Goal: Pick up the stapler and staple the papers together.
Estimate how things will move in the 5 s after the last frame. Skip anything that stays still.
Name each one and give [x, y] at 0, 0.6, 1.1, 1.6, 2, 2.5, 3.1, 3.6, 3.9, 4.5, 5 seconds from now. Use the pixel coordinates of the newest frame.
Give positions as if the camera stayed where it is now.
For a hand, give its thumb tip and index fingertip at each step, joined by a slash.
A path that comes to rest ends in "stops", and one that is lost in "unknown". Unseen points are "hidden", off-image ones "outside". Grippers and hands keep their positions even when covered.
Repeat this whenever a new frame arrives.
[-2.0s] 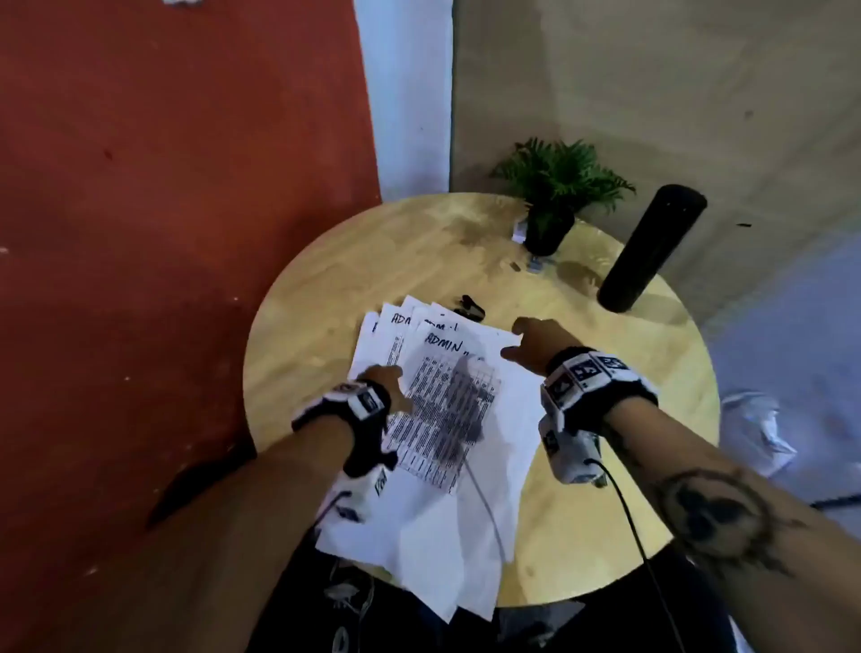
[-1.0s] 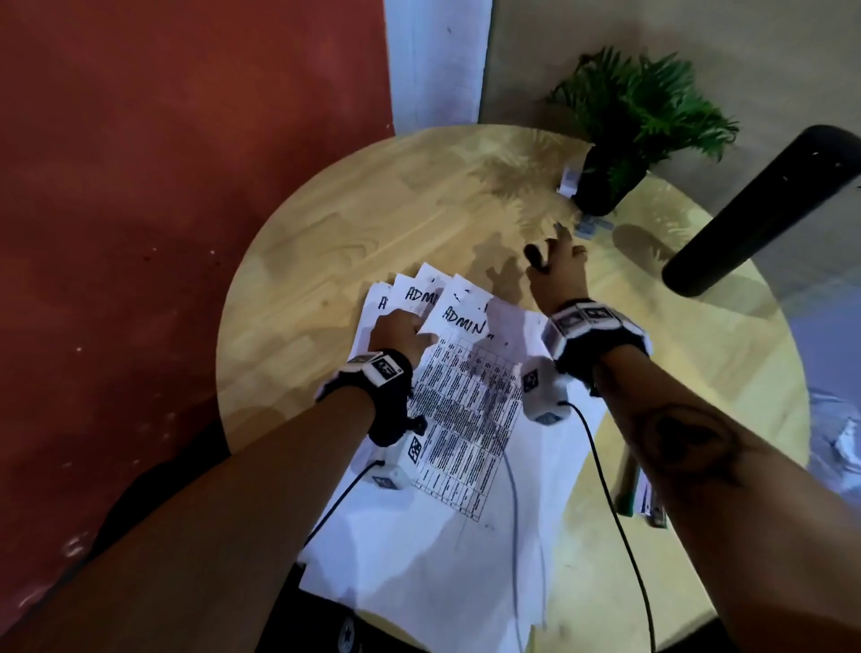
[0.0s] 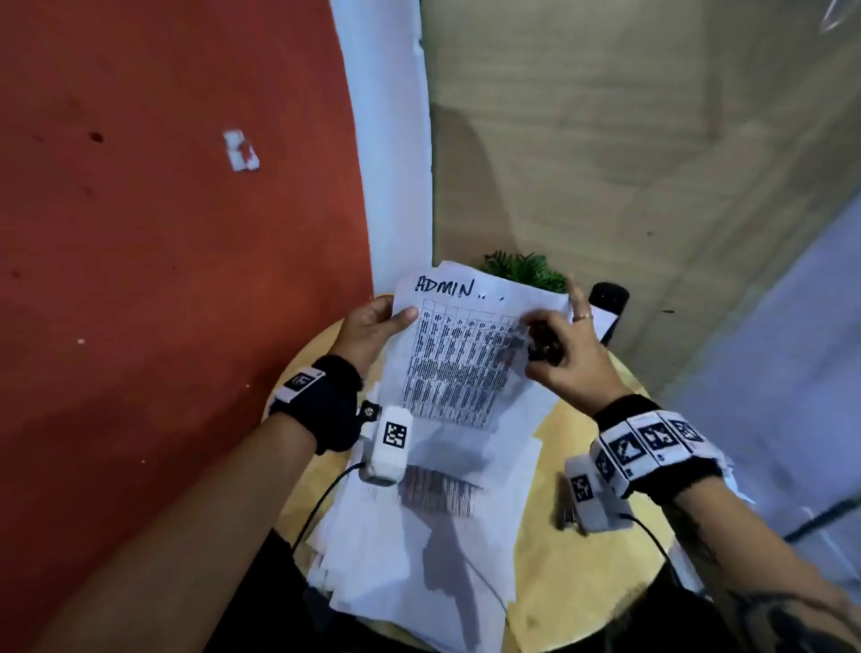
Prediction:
small black staple remover: [543, 342] [594, 294] [632, 284] [604, 286] [619, 278] [515, 295] [478, 307] [473, 311] [479, 313] [502, 305] [513, 325]
set of printed ADMIN sheets: [464, 377] [532, 366] [511, 386] [503, 377] [505, 378] [474, 378] [451, 374] [448, 379] [454, 384] [472, 370] [461, 363]
left hand: [414, 315]/[420, 303] [483, 285]/[481, 259] [480, 264]/[478, 244] [482, 276]/[467, 284] [500, 273]/[455, 295] [488, 292]/[473, 288] [473, 290]/[466, 300] [474, 303]/[464, 305] [468, 307]/[467, 299] [473, 307]/[477, 299] [458, 294]/[451, 306]
right hand: [530, 365]/[521, 325] [577, 322]/[555, 287] [593, 323]/[579, 271] [580, 323]/[554, 280] [566, 307]/[581, 255] [494, 312]/[499, 263] [474, 320]/[459, 287] [475, 321]/[464, 301] [477, 319]/[468, 304] [478, 319]/[478, 288] [493, 329]/[499, 311]

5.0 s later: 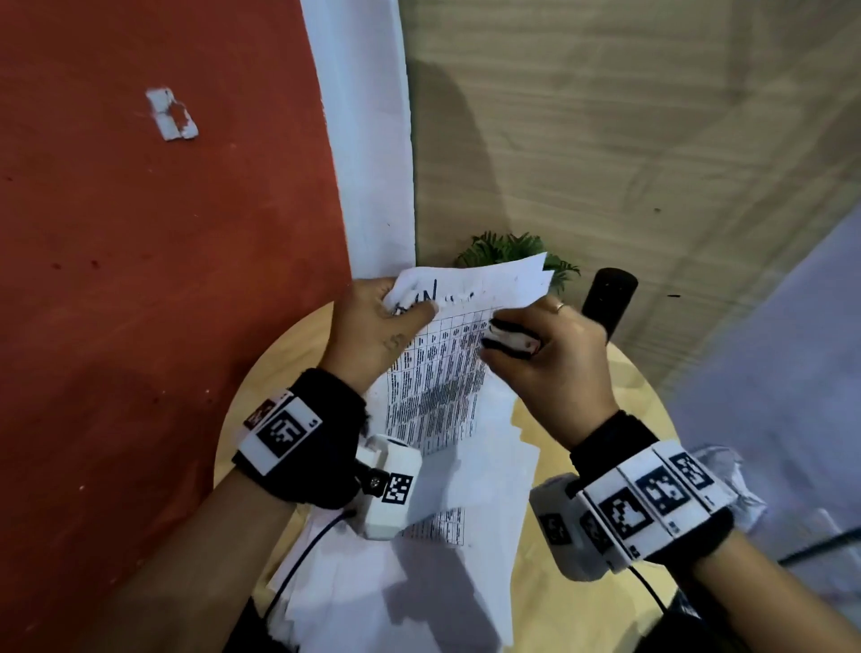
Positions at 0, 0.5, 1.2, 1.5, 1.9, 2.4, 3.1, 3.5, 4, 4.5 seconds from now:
small black staple remover: [511, 339] [516, 329] [516, 323] [524, 321] [526, 321] [503, 313] [499, 314] [503, 311] [565, 307] [539, 292]
set of printed ADMIN sheets: [444, 393] [430, 386] [452, 374] [466, 381] [458, 387] [446, 405] [448, 413] [452, 409] [444, 407] [450, 400]
left hand: [440, 297]/[432, 313] [431, 313]/[435, 299] [480, 313]/[457, 293] [476, 304]/[474, 290] [471, 302]/[476, 290] [483, 301]/[494, 279] [488, 307]/[493, 280] [480, 308]/[496, 286] [457, 301]/[453, 306] [477, 305]/[470, 303]
right hand: [485, 343]/[492, 319] [494, 354]/[487, 303] [491, 364]/[472, 307] [494, 361]/[476, 301] [490, 359]/[479, 302] [494, 321]/[474, 280] [490, 319]/[477, 291] [487, 314]/[472, 291] [562, 267]/[557, 275] [475, 314]/[520, 297]

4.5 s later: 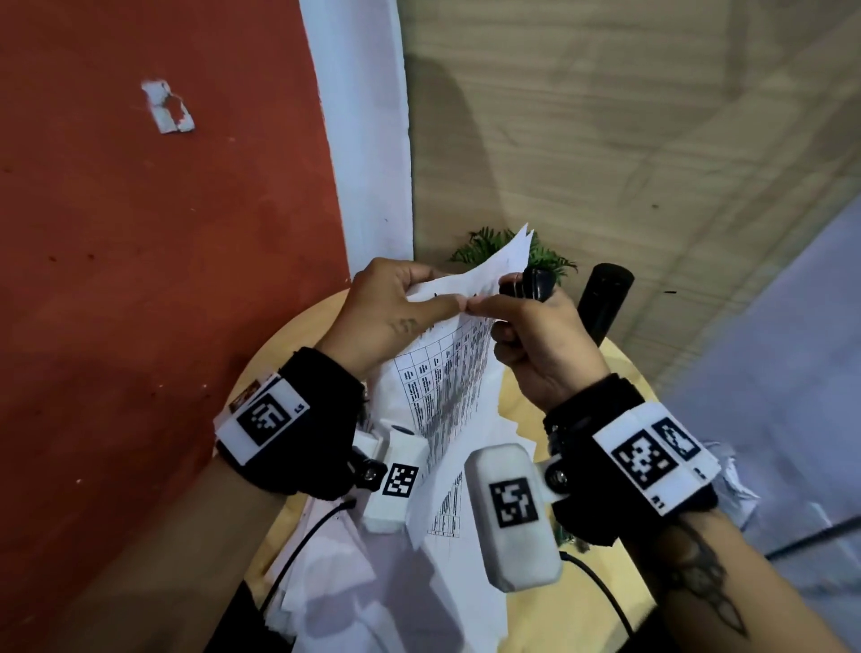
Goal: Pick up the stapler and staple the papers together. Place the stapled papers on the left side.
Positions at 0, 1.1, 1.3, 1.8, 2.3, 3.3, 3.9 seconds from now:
small black staple remover: [533, 284] [510, 270] [516, 311] [540, 308] [523, 276] [394, 555] [417, 555]
set of printed ADMIN sheets: [444, 390] [446, 377] [438, 373] [403, 370] [368, 339] [254, 441] [256, 456]
set of printed ADMIN sheets: [437, 565] [437, 565] [437, 565] [437, 565] [437, 565] [437, 565] [410, 455]
left hand: [471, 297]/[465, 295] [454, 281]/[466, 271] [441, 277]/[449, 276] [422, 274]/[407, 280] [336, 338]/[336, 314] [290, 462]/[285, 426] [363, 497]/[335, 458]
right hand: [470, 306]/[515, 289] [459, 282]/[489, 255] [483, 337]/[494, 309] [488, 316]/[509, 295] [463, 275]/[485, 268] [384, 555]/[390, 519] [409, 555]/[416, 513]

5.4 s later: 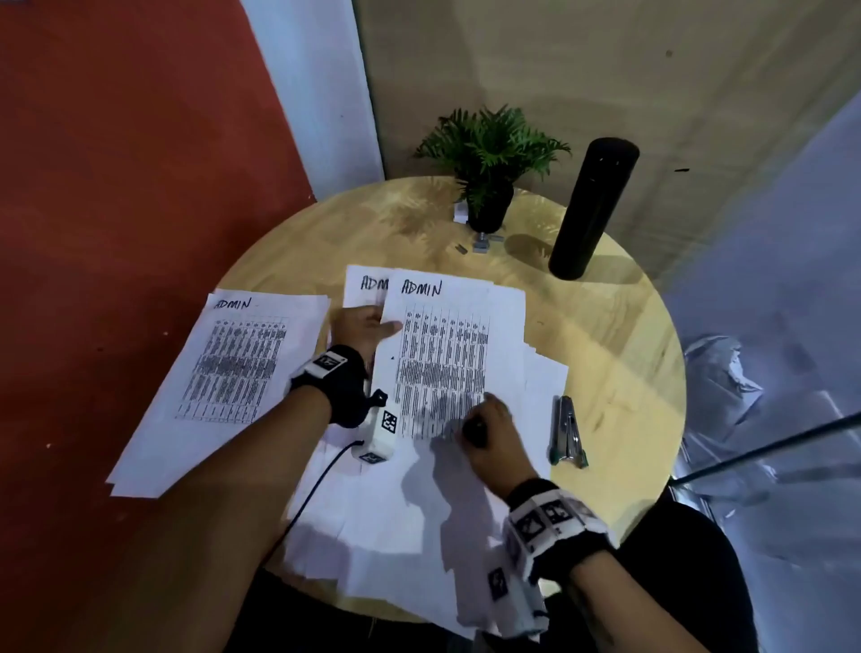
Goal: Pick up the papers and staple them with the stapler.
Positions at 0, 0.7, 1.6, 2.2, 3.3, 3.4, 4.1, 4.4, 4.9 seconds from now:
small black staple remover: [475, 431] [558, 104] outside outside [453, 169] [456, 169] [489, 128] [506, 88] [500, 176]
set of printed ADMIN sheets: [433, 411] [433, 307] [514, 508] [449, 464] hidden [382, 587] [491, 483] [527, 525] [328, 319]
left hand: [396, 328]/[390, 319] [355, 212]/[351, 183] [391, 160]/[381, 12] [421, 110]/[418, 103] [420, 108]/[370, 154] [417, 109]/[352, 148] [407, 137]/[430, 56] [417, 126]/[428, 46] [336, 97]/[297, 141]
right hand: [445, 439]/[462, 432] [500, 106]/[543, 47] [492, 68]/outside outside [428, 199]/[371, 78] [433, 195]/[376, 86] [395, 155]/[397, 62] [381, 152]/outside [437, 188]/[451, 137]

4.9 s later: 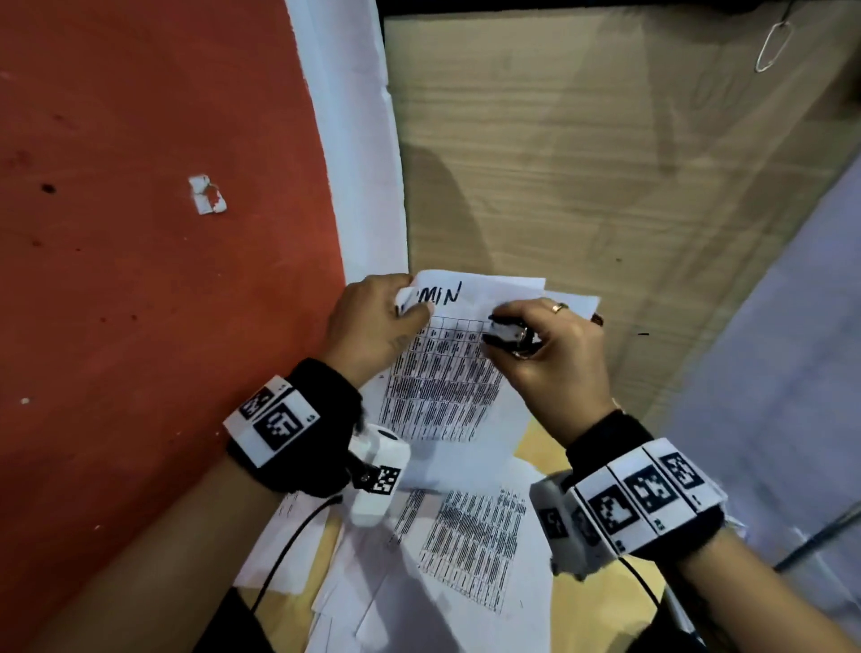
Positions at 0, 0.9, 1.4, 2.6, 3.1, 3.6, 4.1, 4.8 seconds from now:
small black staple remover: [514, 337] [489, 323] [521, 323] [489, 309] [489, 318] [493, 319] [489, 322] [510, 308]
set of printed ADMIN sheets: [451, 388] [448, 389] [450, 395] [471, 407] [469, 423] [472, 425] [468, 429] [479, 428]
left hand: [439, 298]/[421, 315] [435, 301]/[430, 301] [433, 313]/[416, 294] [473, 297]/[453, 310] [476, 306]/[459, 319] [485, 308]/[465, 319] [485, 308]/[469, 313] [475, 304]/[465, 316]
right hand: [484, 340]/[491, 318] [459, 364]/[459, 315] [484, 371]/[485, 320] [477, 317]/[476, 276] [474, 323]/[468, 291] [477, 325]/[473, 288] [476, 323]/[470, 296] [470, 317]/[480, 285]

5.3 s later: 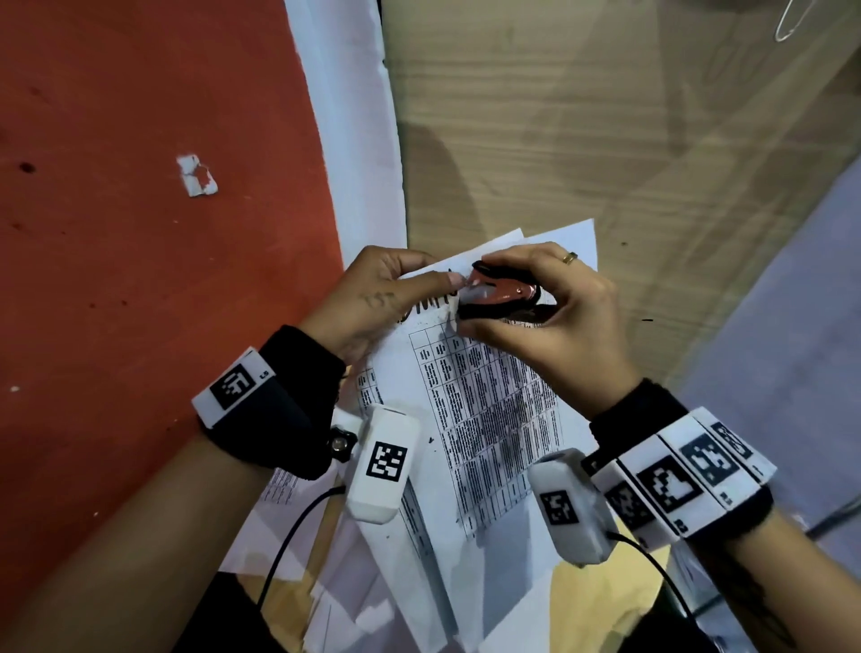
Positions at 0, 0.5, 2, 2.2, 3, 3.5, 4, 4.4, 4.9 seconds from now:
small black staple remover: [500, 296] [516, 284] [515, 285] [514, 288] [518, 322] [519, 338] [490, 325] [422, 402] [485, 515]
set of printed ADMIN sheets: [484, 428] [463, 412] [446, 393] [454, 386] [438, 394] [412, 373] [384, 361] [292, 385] [285, 473]
left hand: [463, 283]/[474, 281] [461, 285]/[460, 302] [479, 279]/[464, 298] [477, 287]/[462, 300] [435, 279]/[430, 286] [400, 282]/[399, 288] [258, 302]/[282, 301] [244, 381]/[232, 362] [273, 476]/[272, 445]
right hand: [460, 317]/[480, 259] [486, 294]/[499, 292] [477, 291]/[476, 303] [482, 294]/[480, 306] [488, 343]/[498, 350] [477, 337]/[482, 307] [453, 321]/[478, 319] [393, 390]/[410, 382] [463, 525]/[467, 509]

